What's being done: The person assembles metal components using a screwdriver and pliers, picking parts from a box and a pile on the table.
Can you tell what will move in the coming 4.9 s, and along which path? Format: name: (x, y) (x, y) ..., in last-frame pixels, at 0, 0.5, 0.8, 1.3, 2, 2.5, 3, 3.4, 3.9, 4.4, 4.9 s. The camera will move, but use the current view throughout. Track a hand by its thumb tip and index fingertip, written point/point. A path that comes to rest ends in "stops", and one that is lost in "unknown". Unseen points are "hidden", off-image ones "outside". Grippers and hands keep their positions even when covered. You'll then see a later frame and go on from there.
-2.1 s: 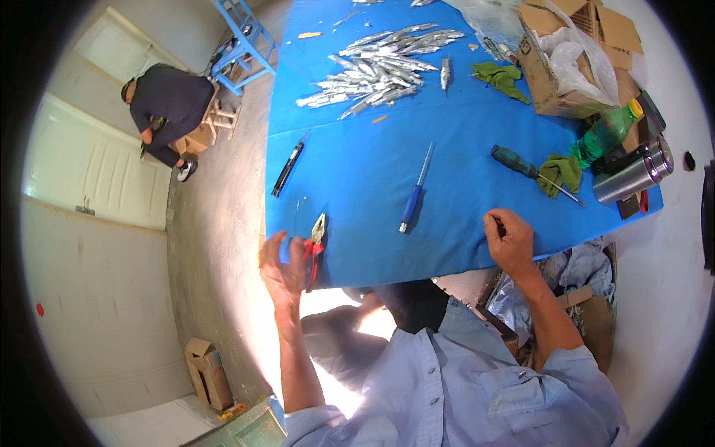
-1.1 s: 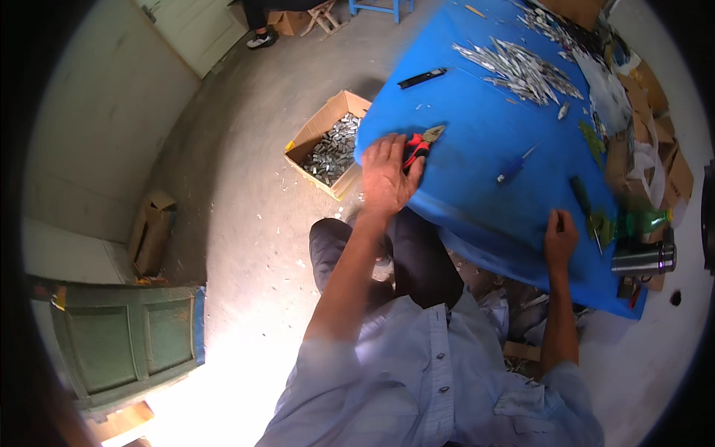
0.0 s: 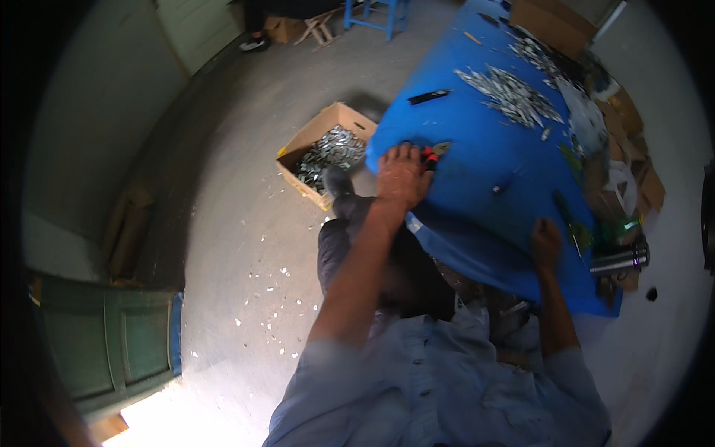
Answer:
small orange strip: (493, 107) (493, 107) (493, 107) (493, 107) (493, 107) (497, 123) (532, 155) hidden hidden hidden hidden
left hand: (428, 174)/(414, 147) (418, 173)/(409, 145) (415, 173)/(408, 148) (406, 166)/(399, 143) (402, 153)/(395, 133) stops
right hand: (538, 221)/(539, 227) (533, 218)/(533, 222) (532, 223)/(532, 226) (531, 226)/(532, 229) (524, 171)/(524, 171) (502, 126)/(500, 128) (534, 164)/(536, 169) (562, 314)/(564, 317) (557, 226)/(555, 226) (525, 129)/(524, 126) (523, 130)/(524, 128)

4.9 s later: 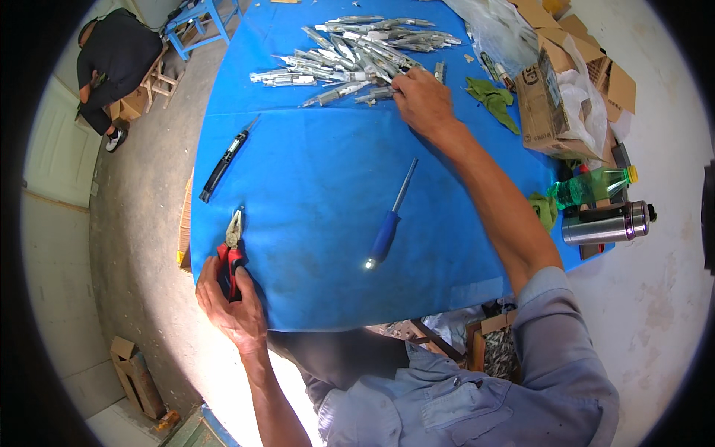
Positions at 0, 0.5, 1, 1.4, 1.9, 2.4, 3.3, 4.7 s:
silver metal hinge part: (379, 95) (397, 99) (397, 194) (386, 298) (378, 326) (416, 319) (421, 330) (381, 355)
left hand: (237, 272)/(213, 256) (237, 272)/(213, 257) (240, 265)/(213, 254) (365, 326)/(351, 312) (367, 340)/(369, 333) (270, 329)/(266, 319) (431, 386)/(435, 381) (360, 344)/(362, 348)
right hand: (397, 95)/(397, 90) (416, 113)/(418, 110) (415, 222)/(407, 223) (398, 325)/(401, 315) (388, 347)/(391, 337) (425, 327)/(408, 328) (431, 344)/(410, 337) (401, 353)/(378, 356)

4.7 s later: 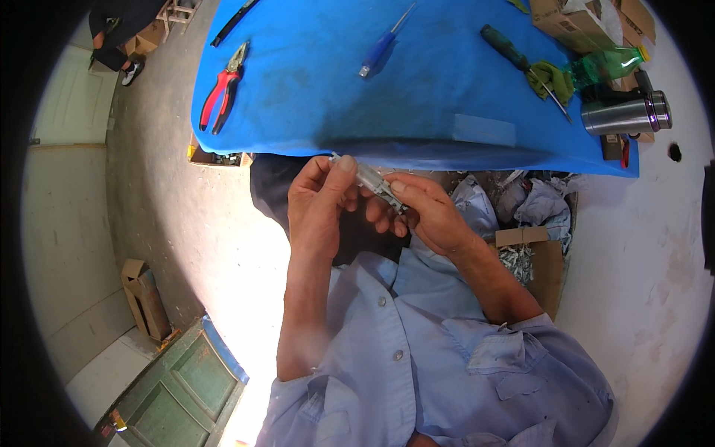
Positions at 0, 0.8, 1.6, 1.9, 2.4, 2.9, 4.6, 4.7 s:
silver metal hinge part: (370, 181) (360, 179) (373, 167) (347, 130) (343, 114) (342, 108) (355, 153) (355, 154)
green-handled screwdriver: (524, 65) (524, 65) (524, 65) (524, 65) (516, 61) (403, 146) (310, 255) (310, 256)
left hand: (345, 158)/(348, 171) (323, 159)/(340, 176) (330, 151)/(347, 162) (300, 115)/(317, 124) (314, 100)/(310, 90) (353, 188)/(337, 139) (310, 283)/(296, 260) (309, 283)/(297, 261)
right hand: (395, 185)/(368, 191) (386, 190)/(365, 191) (412, 174)/(406, 159) (515, 76)/(521, 64) (514, 65)/(514, 47) (396, 168)/(378, 152) (369, 165)/(364, 170) (369, 164)/(364, 170)

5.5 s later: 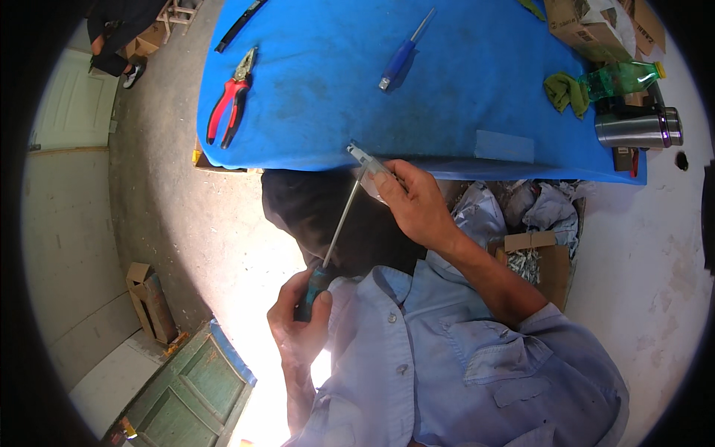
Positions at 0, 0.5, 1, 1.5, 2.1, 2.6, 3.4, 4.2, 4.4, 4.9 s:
green-handled screwdriver: (324, 268) (313, 267) (305, 262) (299, 259) (303, 239) (298, 262) (298, 262) (291, 256) (291, 254) (300, 249)
left hand: (321, 297)/(307, 274) (307, 295)/(296, 270) (297, 289)/(290, 263) (295, 291)/(282, 260) (299, 271)/(287, 240) (294, 291)/(281, 261) (288, 294)/(286, 256) (287, 281)/(277, 250) (282, 275)/(281, 260) (297, 275)/(285, 245)

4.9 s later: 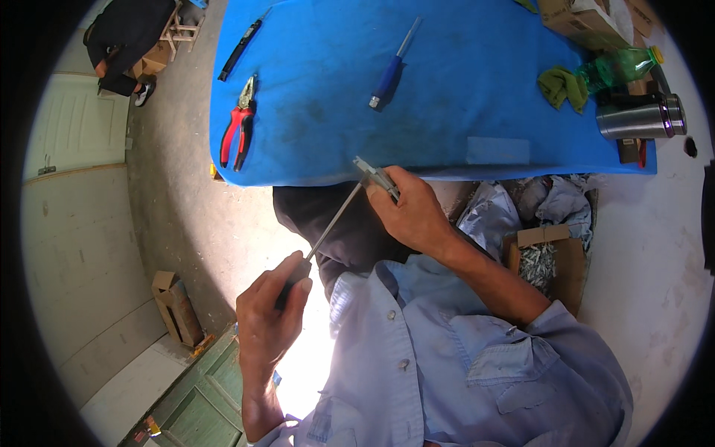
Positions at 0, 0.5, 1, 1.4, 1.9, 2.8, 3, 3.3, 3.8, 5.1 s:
left hand: (307, 281)/(296, 255) (310, 287)/(303, 262) (315, 280)/(309, 256) (295, 266)/(302, 253) (303, 289)/(295, 266) (305, 289)/(301, 257) (310, 292)/(305, 258) (313, 292)/(308, 259) (308, 286)/(299, 256) (318, 287)/(313, 257)
right hand: (375, 188)/(378, 186) (377, 190)/(374, 187) (376, 189)/(380, 199) (377, 191)/(386, 195) (371, 193)/(384, 201) (375, 191)/(385, 193) (375, 193)/(385, 193) (376, 193)/(386, 191) (385, 180)/(372, 203) (381, 181)/(382, 207)

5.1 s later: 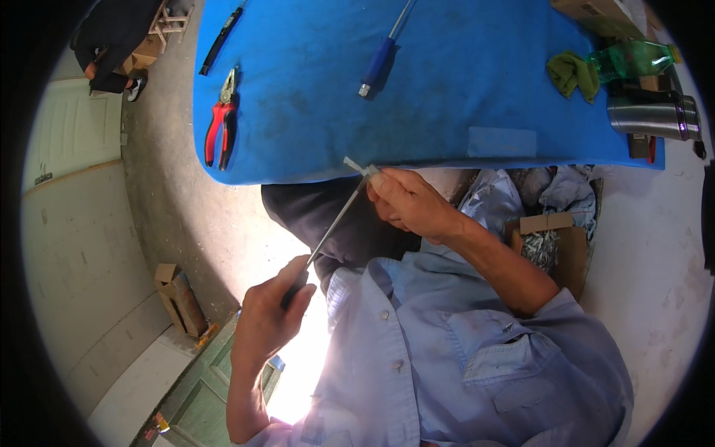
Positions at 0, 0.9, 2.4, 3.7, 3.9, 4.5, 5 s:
silver metal hinge part: (369, 173) (371, 174) (371, 175) (379, 178) (381, 178) (389, 179) (395, 197)
green-handled screwdriver: (307, 266) (314, 264) (315, 267) (315, 261) (317, 259) (326, 269) (331, 281)
left hand: (311, 288)/(305, 257) (317, 288)/(311, 258) (315, 287)/(308, 258) (321, 280)/(317, 260) (325, 277)/(326, 258) (329, 289)/(326, 263) (335, 300)/(331, 275)
right hand: (375, 176)/(377, 203) (378, 173)/(383, 201) (381, 165)/(377, 197) (384, 159)/(378, 193) unknown

